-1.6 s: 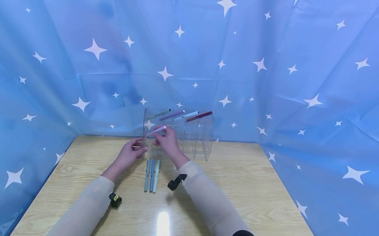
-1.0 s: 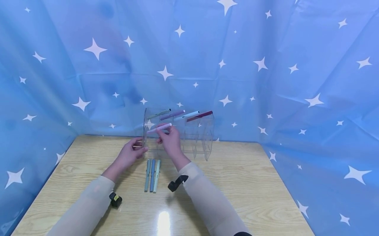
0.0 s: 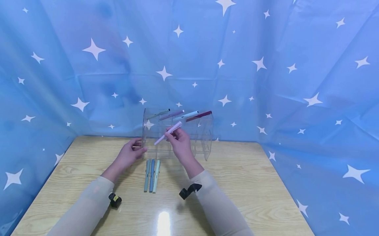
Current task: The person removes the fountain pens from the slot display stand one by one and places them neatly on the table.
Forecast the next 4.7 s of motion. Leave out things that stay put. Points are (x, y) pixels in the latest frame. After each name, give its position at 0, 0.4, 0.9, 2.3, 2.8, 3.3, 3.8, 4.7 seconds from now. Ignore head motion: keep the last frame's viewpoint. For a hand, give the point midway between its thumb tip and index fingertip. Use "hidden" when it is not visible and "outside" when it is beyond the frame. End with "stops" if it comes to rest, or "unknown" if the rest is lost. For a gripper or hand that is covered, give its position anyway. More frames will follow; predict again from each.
light pink fountain pen: (168, 133) (168, 136) (166, 141) (166, 153) (167, 161) (164, 170) (161, 174) (160, 176)
right hand: (170, 132) (168, 134) (172, 132) (171, 143) (171, 152) (167, 160) (166, 165) (165, 166)

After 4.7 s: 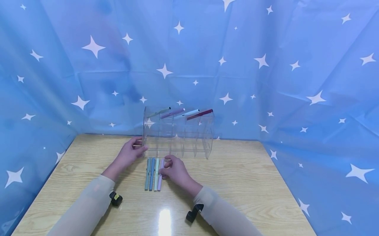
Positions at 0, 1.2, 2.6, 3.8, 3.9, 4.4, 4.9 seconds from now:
dark red fountain pen: (200, 115) (200, 115) (200, 115) (198, 114) (198, 114) (203, 112) (212, 110)
right hand: (166, 165) (169, 163) (214, 111) (200, 114) (200, 114) (206, 111) (216, 110)

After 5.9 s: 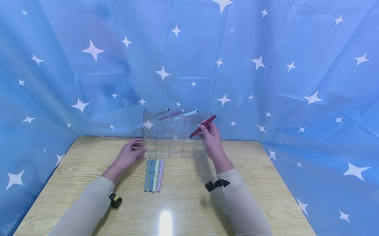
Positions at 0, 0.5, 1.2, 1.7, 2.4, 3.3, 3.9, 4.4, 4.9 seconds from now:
dark red fountain pen: (203, 127) (197, 133) (192, 140) (184, 150) (171, 167) (166, 176) stops
right hand: (206, 124) (202, 127) (199, 132) (190, 141) (176, 157) (170, 166) (169, 168) (170, 167) (172, 163)

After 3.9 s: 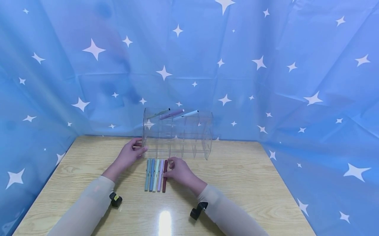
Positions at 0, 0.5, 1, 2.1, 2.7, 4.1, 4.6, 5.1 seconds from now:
pale blue fountain pen: (187, 115) (187, 115) (187, 115) (187, 115) (185, 115) (190, 112) (198, 113) (199, 123)
right hand: (169, 168) (170, 167) (173, 163) (197, 115) (187, 114) (193, 111) (201, 113) (203, 121)

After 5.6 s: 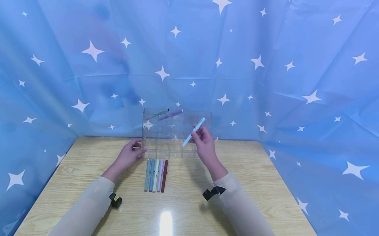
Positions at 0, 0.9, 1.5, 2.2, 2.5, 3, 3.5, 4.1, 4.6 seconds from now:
pale blue fountain pen: (194, 132) (189, 142) (181, 156) (174, 166) (172, 171) (171, 175) stops
right hand: (196, 129) (194, 136) (186, 147) (179, 156) (176, 161) (174, 165) stops

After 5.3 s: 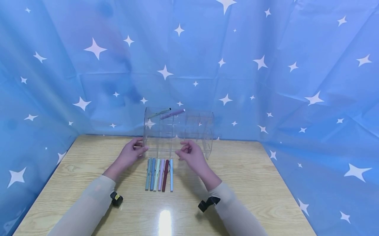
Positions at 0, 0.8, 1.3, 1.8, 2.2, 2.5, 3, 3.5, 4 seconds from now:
purple fountain pen: (173, 115) (173, 115) (173, 115) (172, 114) (172, 114) (173, 113) (177, 111) (182, 112) (186, 120)
right hand: (182, 148) (189, 114) (183, 111) (177, 113) (174, 113) (174, 113) (180, 110) (185, 110) (189, 119)

